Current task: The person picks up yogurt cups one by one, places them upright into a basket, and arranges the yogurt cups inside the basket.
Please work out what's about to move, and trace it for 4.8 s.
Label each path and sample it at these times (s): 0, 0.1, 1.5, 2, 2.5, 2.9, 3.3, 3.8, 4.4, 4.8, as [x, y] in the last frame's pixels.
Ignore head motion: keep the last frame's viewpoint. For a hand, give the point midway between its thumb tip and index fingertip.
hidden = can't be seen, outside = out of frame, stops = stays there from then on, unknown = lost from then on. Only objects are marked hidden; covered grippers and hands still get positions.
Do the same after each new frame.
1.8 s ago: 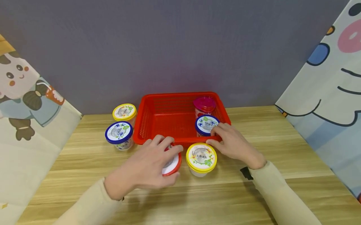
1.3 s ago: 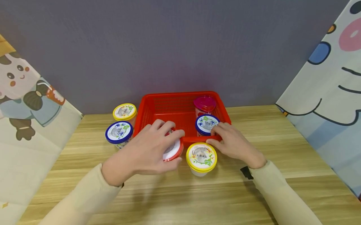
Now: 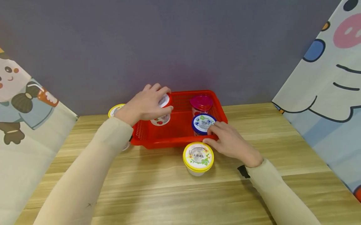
red-lidded yogurt cup: [161, 110] [158, 108] [173, 113] [179, 117] [179, 115] stops
left hand: [172, 101] [169, 99] [183, 102] [190, 107] [188, 106] [189, 106] [189, 104] [187, 105] [186, 115] [187, 126]

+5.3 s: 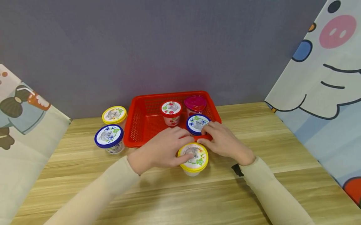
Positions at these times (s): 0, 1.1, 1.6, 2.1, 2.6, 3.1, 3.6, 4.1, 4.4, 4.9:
yellow-lidded yogurt cup: [193, 159] [194, 160] [190, 165] [190, 167] [190, 167] [190, 168] [189, 168] [185, 164] [183, 154] [180, 136]
left hand: [195, 151] [205, 171] [201, 177] [205, 173] [206, 175] [203, 174] [202, 175] [197, 167] [195, 156] [192, 138]

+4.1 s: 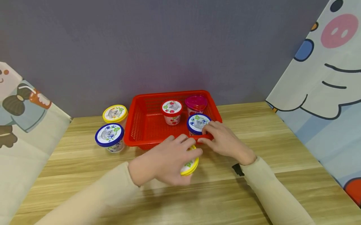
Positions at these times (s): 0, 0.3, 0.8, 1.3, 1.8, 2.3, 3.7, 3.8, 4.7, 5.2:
yellow-lidded yogurt cup: [186, 163] [183, 154] [181, 136] [175, 120] [173, 121] [175, 124] [177, 127] stops
left hand: [197, 166] [196, 156] [192, 138] [185, 117] [183, 118] [186, 122] [188, 126] [189, 125] [190, 125] [187, 123]

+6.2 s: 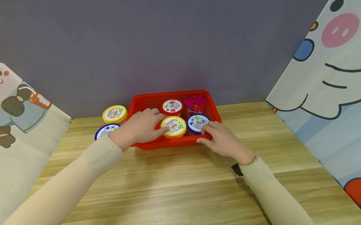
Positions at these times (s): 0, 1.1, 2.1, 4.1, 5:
blue-lidded yogurt cup: [108, 134] [108, 134] [108, 134] [112, 140] [112, 143]
left hand: [167, 125] [132, 120] [120, 127] [123, 132] [122, 137]

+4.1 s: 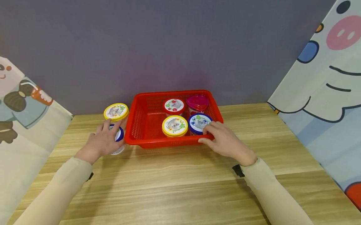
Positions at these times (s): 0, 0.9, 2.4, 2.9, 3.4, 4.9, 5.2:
blue-lidded yogurt cup: [114, 139] [114, 142] [111, 123] [114, 114] [130, 105] [150, 102] [151, 104]
left hand: [124, 130] [123, 135] [121, 116] [123, 107] [139, 98] [160, 94] [160, 96]

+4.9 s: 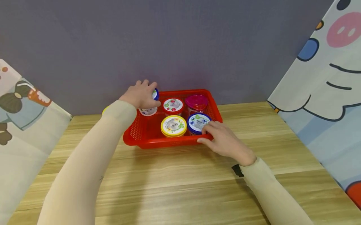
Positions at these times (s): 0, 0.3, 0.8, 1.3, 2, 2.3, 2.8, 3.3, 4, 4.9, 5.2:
blue-lidded yogurt cup: [148, 102] [150, 104] [152, 107] [153, 108] [153, 110] [152, 112] stops
left hand: [158, 94] [159, 96] [161, 99] [162, 100] [161, 103] [160, 104] [161, 106] [161, 107] [161, 107] [164, 103] [164, 100]

